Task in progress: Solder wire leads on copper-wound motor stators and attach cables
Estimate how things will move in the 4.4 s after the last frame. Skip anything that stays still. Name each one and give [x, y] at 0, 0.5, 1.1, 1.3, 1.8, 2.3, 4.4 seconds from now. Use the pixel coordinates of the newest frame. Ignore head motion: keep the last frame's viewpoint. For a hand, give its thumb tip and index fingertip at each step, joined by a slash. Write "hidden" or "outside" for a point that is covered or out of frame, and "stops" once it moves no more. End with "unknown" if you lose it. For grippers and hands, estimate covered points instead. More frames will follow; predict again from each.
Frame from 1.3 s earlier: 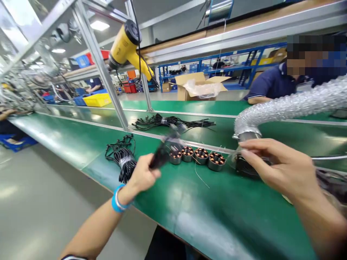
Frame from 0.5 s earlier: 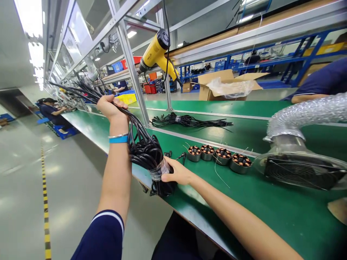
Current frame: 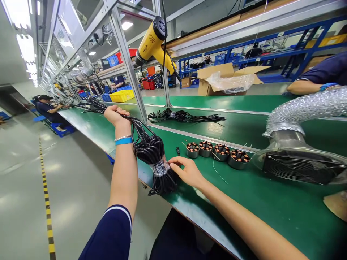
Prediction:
bundle of black cables: [150, 148] [162, 141] [173, 146] [154, 152] [134, 167] [137, 174] [125, 203]
clear plastic wrap band: [160, 167] [166, 161] [173, 164] [166, 169] [152, 177] [158, 180] [151, 200]
left hand: [116, 104]/[114, 111] [129, 102]/[127, 106] [140, 96]/[137, 103] [116, 111]/[115, 120] [95, 129]/[100, 133] [90, 133]/[89, 137] [66, 146]/[75, 152]
right hand: [171, 164]/[167, 164] [163, 172]/[156, 168] [175, 170]/[178, 160] [165, 180]/[171, 165] [157, 184]/[159, 179] [167, 183]/[166, 187] [155, 199]/[148, 187]

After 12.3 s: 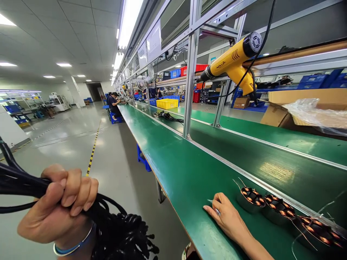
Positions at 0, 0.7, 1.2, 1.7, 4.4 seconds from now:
bundle of black cables: hidden hidden [195, 178] [201, 177] [214, 181]
clear plastic wrap band: [216, 209] hidden hidden [277, 161] [305, 149]
right hand: [206, 205]/[215, 215] [234, 194]/[240, 213] outside [278, 152]/[289, 152] unknown

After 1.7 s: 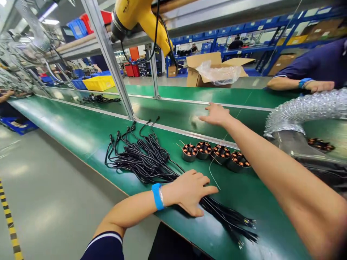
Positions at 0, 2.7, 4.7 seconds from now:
bundle of black cables: [149, 162] [157, 160] [157, 160]
clear plastic wrap band: [196, 120] [208, 105] [208, 105]
left hand: [204, 216]/[216, 193] [224, 174]/[219, 165] [245, 173]/[243, 170]
right hand: [195, 112]/[201, 110] outside outside

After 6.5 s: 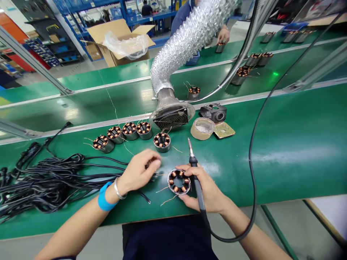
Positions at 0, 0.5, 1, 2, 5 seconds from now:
copper-wound motor stator: [179, 182] [185, 181] [185, 175] [181, 173] [181, 177]
copper-wound motor stator: [162, 142] [160, 153] [159, 149] stops
left hand: [160, 158]/[162, 157] [163, 160]/[164, 153] [162, 164]/[159, 167] [169, 181]/[163, 187] [122, 182]/[122, 179]
right hand: [184, 193]/[186, 175] [185, 192]/[191, 174] [185, 186]/[190, 169] [180, 183]/[185, 168] [180, 182]/[185, 168]

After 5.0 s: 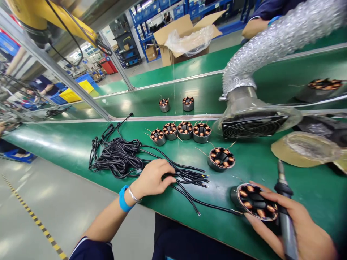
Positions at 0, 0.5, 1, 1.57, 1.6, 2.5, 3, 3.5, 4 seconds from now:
soldering iron: [286, 217] [288, 221] [288, 223] [305, 231] [312, 233] [321, 229] [293, 214] [298, 196] [275, 199]
copper-wound motor stator: [255, 203] [257, 201] [258, 201] [269, 202] [268, 202] [274, 209] [272, 204] [277, 204] hidden
single black cable: [203, 204] [203, 204] [203, 204] [193, 192] [191, 192] [187, 171] [187, 170] [180, 168] [182, 167]
left hand: [176, 177]/[175, 173] [173, 152]/[187, 154] [200, 161]/[206, 164] [228, 208]/[225, 206] [227, 207]/[225, 206] [257, 191]/[238, 207] [241, 174]/[231, 180] [235, 176]/[228, 181] [240, 175]/[229, 179]
right hand: [250, 208]/[263, 194] [254, 211]/[263, 194] [252, 210]/[264, 192] [266, 215]/[286, 198] [269, 217]/[290, 200] [263, 200]/[294, 200] [251, 191]/[276, 182] [264, 175]/[254, 170] [257, 184]/[239, 176]

